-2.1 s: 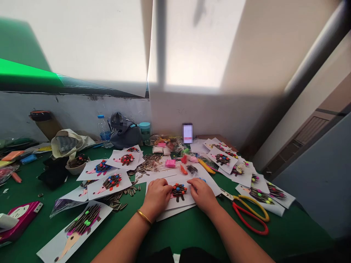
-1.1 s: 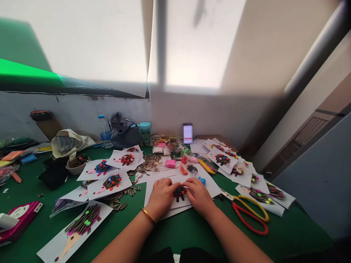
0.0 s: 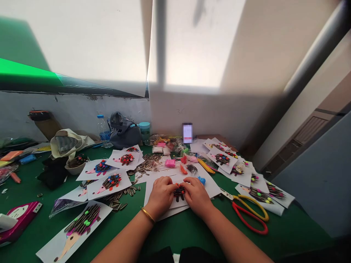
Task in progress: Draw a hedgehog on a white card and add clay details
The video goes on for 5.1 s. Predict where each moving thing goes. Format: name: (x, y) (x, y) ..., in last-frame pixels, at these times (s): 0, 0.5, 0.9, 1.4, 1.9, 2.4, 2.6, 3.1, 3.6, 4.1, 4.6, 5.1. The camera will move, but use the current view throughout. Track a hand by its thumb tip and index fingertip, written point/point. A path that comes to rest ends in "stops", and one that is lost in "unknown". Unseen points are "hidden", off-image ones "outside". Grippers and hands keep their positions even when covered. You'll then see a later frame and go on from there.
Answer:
hedgehog card with colorful clay dots: (179, 193) (178, 192) (178, 192) (176, 182) (178, 173) (116, 163) (116, 163) (122, 165) (118, 165) (114, 166) (108, 167) (110, 168)
left hand: (172, 190)/(179, 190) (162, 187)/(162, 184) (162, 185)/(162, 186) (161, 173)/(161, 175) (170, 183)/(166, 183) (118, 170)/(117, 170) (117, 171)/(116, 170) (129, 175)/(129, 172) (126, 174)/(123, 170) (117, 176)/(118, 176) (109, 177)/(112, 174) (109, 176)/(112, 172)
right hand: (188, 190)/(180, 185) (196, 189)/(187, 177) (193, 184)/(189, 173) (192, 179)/(189, 182) (192, 177)/(190, 179) (194, 177)/(188, 178) (192, 178)/(187, 179) (191, 179)/(186, 180) (190, 180)/(185, 181) (189, 181)/(185, 181) (189, 181)/(184, 182) (186, 186)/(182, 185)

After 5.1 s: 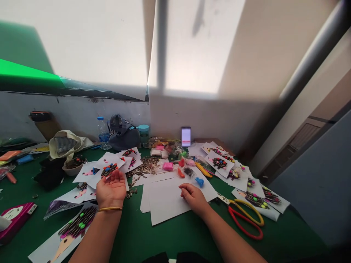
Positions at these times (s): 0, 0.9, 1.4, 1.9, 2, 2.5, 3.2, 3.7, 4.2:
blank white paper sheet: (173, 199) (174, 193) (189, 167) (151, 218) (154, 219) (165, 181) (169, 181) (172, 185) (172, 186)
left hand: (107, 178)/(110, 174) (166, 210)/(170, 213) (146, 176)/(149, 177) (163, 181)/(166, 193) (163, 183)/(166, 195) (152, 177)/(159, 179) (159, 181)/(157, 174) (160, 183)/(161, 179) (160, 181)/(160, 179)
right hand: (182, 189)/(179, 188) (182, 215)/(176, 204) (208, 173)/(204, 171) (186, 221)/(180, 229) (186, 225)/(182, 230) (192, 181)/(189, 182) (192, 180)/(193, 175) (192, 179)/(191, 178) (191, 179)/(191, 180)

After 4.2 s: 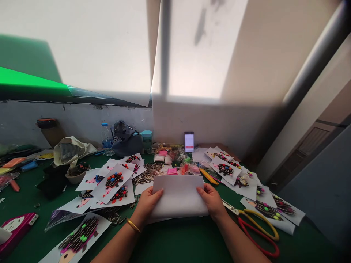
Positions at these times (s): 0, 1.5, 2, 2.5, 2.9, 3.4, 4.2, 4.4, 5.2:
blank white paper sheet: (179, 196) (178, 196) (178, 197) (181, 203) (180, 197) (180, 198) (179, 201) (178, 199) (176, 201)
left hand: (165, 189)/(165, 187) (164, 189)/(164, 187) (164, 189)/(164, 187) (167, 192)/(167, 191) (156, 185)/(158, 176) (174, 197)/(173, 191) (170, 195)/(171, 189) (166, 188)/(168, 191) (160, 184)/(162, 188)
right hand: (198, 187)/(197, 188) (196, 187)/(196, 188) (196, 188)/(194, 188) (194, 190)/(190, 179) (187, 184)/(187, 186) (189, 188)/(187, 190) unknown

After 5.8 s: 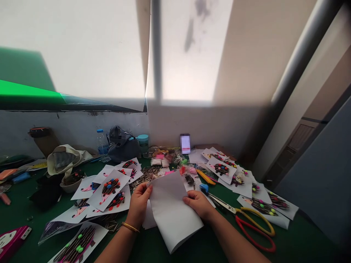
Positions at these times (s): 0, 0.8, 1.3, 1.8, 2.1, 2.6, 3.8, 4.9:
blank white paper sheet: (173, 210) (174, 196) (178, 187) (176, 193) (175, 193) (178, 214) (183, 231) (177, 234)
left hand: (152, 186)/(152, 186) (165, 196)/(164, 199) (164, 195)/(164, 201) (164, 194)/(166, 197) (162, 192)/(163, 193) (166, 200)/(169, 203) (164, 200)/(165, 205) (166, 204)/(168, 209)
right hand: (182, 199)/(181, 200) (185, 191)/(182, 192) (191, 187)/(186, 186) (188, 189)/(185, 190) (187, 193)/(184, 192) (191, 192)/(189, 181) (186, 200)/(184, 204) (184, 203)/(182, 207)

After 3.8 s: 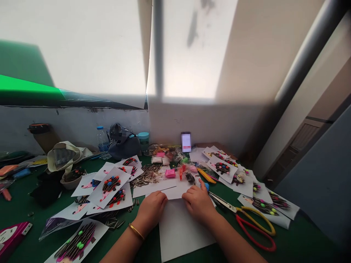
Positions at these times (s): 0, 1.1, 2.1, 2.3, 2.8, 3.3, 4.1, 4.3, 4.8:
blank white paper sheet: (184, 229) (177, 232) (178, 225) (178, 221) (179, 221) (171, 218) (169, 210) (172, 204) (162, 178)
left hand: (164, 198)/(165, 203) (167, 202)/(168, 207) (172, 205)/(175, 210) (167, 200)/(171, 204) (161, 191)/(162, 187) (156, 189)/(158, 191) (150, 187)/(152, 188) (151, 185)/(145, 176) (163, 189)/(160, 183)
right hand: (186, 199)/(184, 202) (184, 201)/(183, 205) (183, 204)/(182, 208) (185, 201)/(184, 205) (192, 197)/(189, 200) (194, 196)/(193, 200) (188, 196)/(185, 191) (192, 192)/(190, 195) (218, 208)/(211, 195)

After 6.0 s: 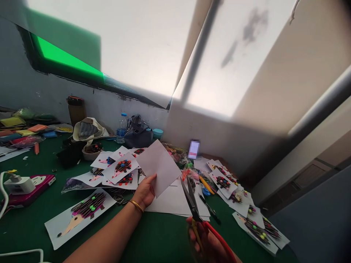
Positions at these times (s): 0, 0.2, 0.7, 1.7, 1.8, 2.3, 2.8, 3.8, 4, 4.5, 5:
blank white paper sheet: (159, 167) (160, 168) (162, 169) (164, 168) (165, 168) (165, 169) (172, 174) (178, 180) (178, 180) (178, 181) (180, 184)
scissors with red and yellow handles: (198, 221) (198, 221) (199, 221) (197, 218) (197, 218) (197, 219) (197, 214) (199, 211) (199, 211) (200, 212) (201, 214)
right hand: (209, 229)/(191, 223) (208, 232)/(191, 225) (210, 230)/(192, 225) (208, 213)/(189, 216) (209, 214)/(189, 218) (213, 215)/(191, 219) (214, 209)/(191, 212) (212, 205)/(198, 213) (212, 206)/(199, 214) (212, 208)/(199, 215) (212, 209)/(199, 217)

